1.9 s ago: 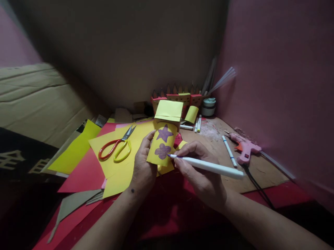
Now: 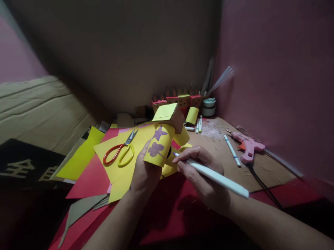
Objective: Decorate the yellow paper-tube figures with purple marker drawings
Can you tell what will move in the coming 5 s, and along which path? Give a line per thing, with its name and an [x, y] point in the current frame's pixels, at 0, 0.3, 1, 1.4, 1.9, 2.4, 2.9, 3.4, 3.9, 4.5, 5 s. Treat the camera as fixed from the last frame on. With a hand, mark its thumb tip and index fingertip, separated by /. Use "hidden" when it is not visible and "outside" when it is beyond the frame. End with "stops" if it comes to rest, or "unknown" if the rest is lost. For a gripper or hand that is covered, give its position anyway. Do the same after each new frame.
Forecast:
yellow paper-tube figure with purple star and flower: [163, 135] [165, 137] [166, 138] [168, 137] [168, 137] [171, 138] stops
left hand: [171, 151]/[165, 141] [169, 146]/[165, 137] [172, 145]/[164, 134] [172, 147]/[161, 134] [172, 147]/[160, 134] [176, 151]/[162, 134] stops
right hand: [179, 164]/[179, 164] [180, 165]/[179, 165] [182, 163]/[185, 162] [186, 160]/[187, 159] [184, 160]/[186, 160] [182, 165]/[185, 165] stops

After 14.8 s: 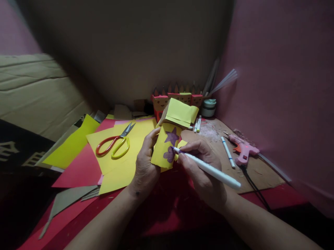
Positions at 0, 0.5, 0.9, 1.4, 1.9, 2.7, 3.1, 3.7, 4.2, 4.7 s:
white marker with purple tip: [206, 167] [204, 168] [203, 168] [211, 168] [208, 175] [202, 177] stops
right hand: [180, 156]/[182, 154] [178, 157]/[180, 154] [176, 158]/[179, 155] [182, 156]/[185, 154] [180, 165]/[184, 166] [174, 165]/[177, 164] [174, 167]/[177, 165] [175, 169]/[177, 169] [175, 165]/[178, 165] [175, 165]/[179, 165]

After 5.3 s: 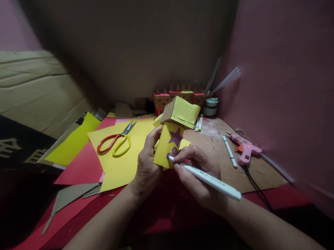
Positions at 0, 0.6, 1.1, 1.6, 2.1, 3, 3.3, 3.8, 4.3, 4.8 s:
yellow paper-tube figure with purple star and flower: [173, 133] [173, 132] [166, 131] [169, 131] stops
white marker with purple tip: [204, 176] [216, 170] [216, 171] [204, 179] [203, 178] [208, 176] [204, 177] [203, 176] [205, 176] [209, 173]
left hand: [174, 149]/[162, 128] [176, 148]/[164, 127] [168, 137]/[161, 126] [174, 142]/[162, 127] [176, 143]/[163, 127] [174, 140]/[162, 127] [175, 142]/[163, 127] stops
right hand: [176, 167]/[179, 168] [186, 160]/[188, 158] [186, 161]/[188, 159] [175, 169]/[178, 166] [175, 167]/[176, 165] [178, 166]/[183, 166] [175, 168]/[177, 165] [176, 168]/[178, 166] [177, 169]/[181, 168] [180, 167]/[185, 167]

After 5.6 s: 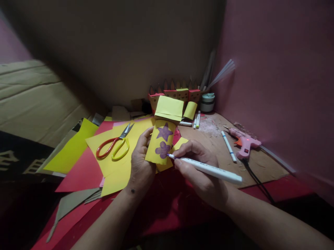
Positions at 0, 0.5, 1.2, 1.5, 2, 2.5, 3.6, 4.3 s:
yellow paper-tube figure with purple star and flower: [164, 131] [164, 131] [164, 131] [165, 131] [162, 131] [163, 131] [150, 125] [154, 125]
white marker with purple tip: [204, 167] [203, 169] [203, 169] [206, 168] [208, 170] [208, 167] [195, 164] [178, 154]
left hand: [170, 141]/[159, 128] [168, 139]/[158, 128] [169, 139]/[159, 128] [169, 140]/[159, 128] [164, 137]/[159, 128] [165, 137]/[159, 126] [151, 131]/[150, 122] [156, 137]/[150, 124]
right hand: [175, 165]/[180, 162] [174, 166]/[180, 164] [174, 165]/[178, 162] [176, 163]/[180, 162] [178, 161]/[180, 159] [183, 150]/[182, 148] [178, 149]/[175, 146] [159, 155]/[166, 137]

